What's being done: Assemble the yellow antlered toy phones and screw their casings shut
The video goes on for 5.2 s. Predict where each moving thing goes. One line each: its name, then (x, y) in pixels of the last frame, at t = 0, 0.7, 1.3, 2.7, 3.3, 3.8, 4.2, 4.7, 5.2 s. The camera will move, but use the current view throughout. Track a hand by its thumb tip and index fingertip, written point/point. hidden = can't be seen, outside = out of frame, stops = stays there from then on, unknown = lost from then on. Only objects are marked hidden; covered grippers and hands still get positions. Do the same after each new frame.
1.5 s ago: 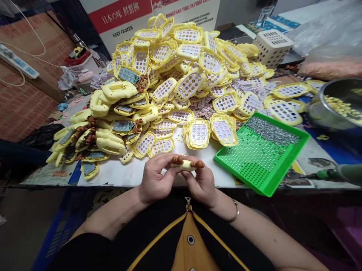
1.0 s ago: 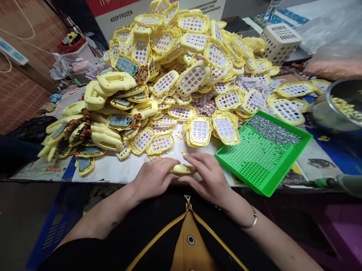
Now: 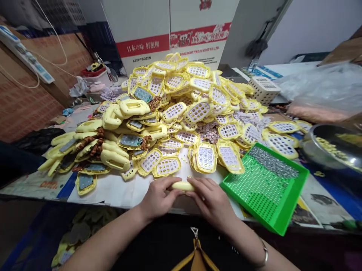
yellow antlered toy phone: (182, 186) (190, 196) (207, 189) (225, 198) (221, 192) (222, 192) (222, 201) stops
left hand: (180, 182)/(182, 173) (174, 170)/(189, 182) (208, 196)/(207, 178) (242, 198)/(228, 190) (236, 192)/(222, 183) (236, 192)/(222, 183) (235, 201)/(224, 188) (236, 202)/(228, 189) (236, 201)/(227, 188)
right hand: (190, 183)/(187, 175) (195, 212)/(186, 209) (219, 196)/(219, 183) outside (352, 187)/(343, 177) (323, 184)/(333, 176) outside (307, 221)/(300, 201) unknown

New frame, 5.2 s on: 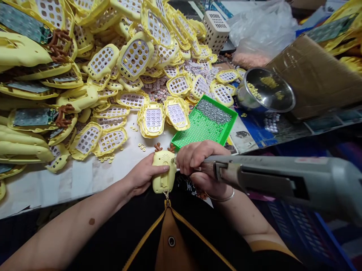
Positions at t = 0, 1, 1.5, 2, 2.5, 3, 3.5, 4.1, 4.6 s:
yellow antlered toy phone: (164, 171) (165, 170) (163, 173) (160, 177) stops
grey electric screwdriver: (296, 157) (306, 137) (297, 143) hidden hidden hidden hidden hidden (220, 193)
left hand: (174, 168)/(172, 156) (172, 167)/(169, 157) (171, 171)/(168, 161) (170, 177)/(169, 167) (168, 179)/(168, 167) (169, 176)/(168, 164) (171, 176)/(169, 165) stops

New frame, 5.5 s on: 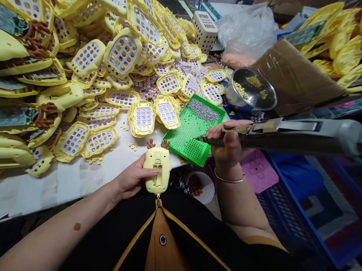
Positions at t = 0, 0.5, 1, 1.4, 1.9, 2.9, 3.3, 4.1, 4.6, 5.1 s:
yellow antlered toy phone: (158, 169) (157, 166) (152, 165) (152, 164) (152, 164) (154, 163) (155, 162) (154, 164) (154, 167) (130, 191)
grey electric screwdriver: (286, 136) (279, 132) (277, 190) (258, 201) (247, 218) (274, 135) (265, 157) (240, 228) (274, 209) (240, 139)
left hand: (163, 172)/(161, 154) (162, 167)/(160, 153) (157, 163)/(156, 155) (156, 162)/(155, 154) (158, 162)/(157, 154) (158, 160)/(158, 153) (159, 160)/(157, 150) (159, 161)/(158, 154) (161, 166)/(159, 157) (107, 200)/(123, 175)
right hand: (227, 133)/(224, 129) (222, 129)/(220, 126) (270, 214)/(236, 182) (218, 235)/(196, 198) (182, 230)/(185, 215) (217, 135)/(218, 130) unknown

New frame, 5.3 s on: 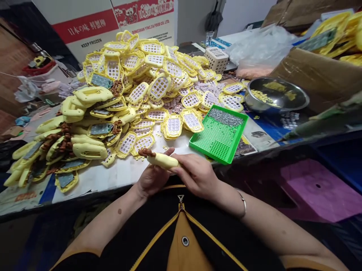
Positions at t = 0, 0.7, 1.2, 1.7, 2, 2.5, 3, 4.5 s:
yellow antlered toy phone: (163, 160) (159, 157) (108, 191) hidden hidden hidden hidden hidden
yellow antlered back casing with circuit board: (90, 151) (90, 151) (90, 151) (92, 160) (84, 176) (131, 175) (144, 157) (160, 157)
yellow front casing with keypad: (192, 121) (192, 121) (192, 121) (192, 121) (192, 121) (192, 121) (192, 121) (170, 160)
left hand: (159, 166)/(163, 154) (154, 159)/(158, 149) (111, 194)/(108, 183) (94, 166)/(104, 153) (97, 171)/(97, 166) (126, 170)/(121, 172) (147, 158)/(147, 154) (159, 153)/(164, 153)
right hand: (172, 171)/(168, 161) (165, 165)/(160, 155) (159, 175)/(155, 167) (152, 190)/(150, 189) (145, 183)/(146, 183) (120, 160)/(118, 159) (157, 146)/(158, 138) (177, 157)/(159, 155)

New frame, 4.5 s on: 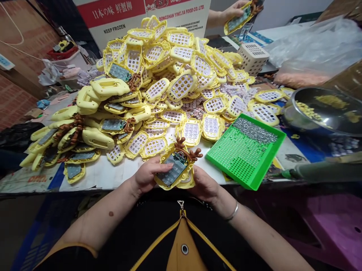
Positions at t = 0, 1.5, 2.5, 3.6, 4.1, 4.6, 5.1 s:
yellow antlered back casing with circuit board: (173, 168) (161, 166) (162, 172) (158, 168) (157, 173) (158, 170) (162, 168)
yellow front casing with keypad: (184, 173) (192, 145) (187, 155) (184, 160) (183, 165) (181, 165) (175, 162)
left hand: (174, 166)/(179, 165) (160, 157)/(163, 149) (158, 155)/(164, 153) (148, 150)/(168, 155) (155, 155)/(161, 156) (152, 153)/(160, 152) (155, 150)/(167, 147)
right hand: (195, 175)/(172, 165) (199, 156)/(178, 138) (190, 167)/(179, 153) (181, 180)/(179, 156) (180, 181)/(177, 159) (179, 183)/(175, 159) (167, 181)/(174, 157)

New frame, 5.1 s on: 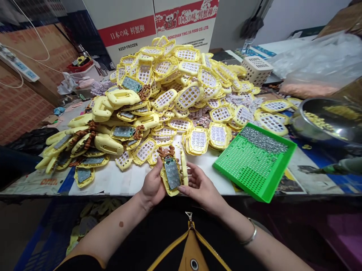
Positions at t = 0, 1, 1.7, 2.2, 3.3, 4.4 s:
yellow antlered back casing with circuit board: (171, 175) (170, 173) (174, 173) (175, 170) (184, 174) (197, 180)
yellow front casing with keypad: (184, 169) (176, 171) (178, 169) (177, 166) (185, 169) (198, 175)
left hand: (164, 157)/(176, 154) (168, 162)/(168, 147) (174, 161)/(173, 156) (179, 166)/(174, 155) (187, 175)/(186, 166) (194, 188)/(196, 170)
right hand: (177, 188)/(182, 163) (172, 192)/(170, 165) (174, 180)/(179, 182) (179, 179)/(180, 179) (192, 174)/(188, 173) (197, 176)/(200, 172)

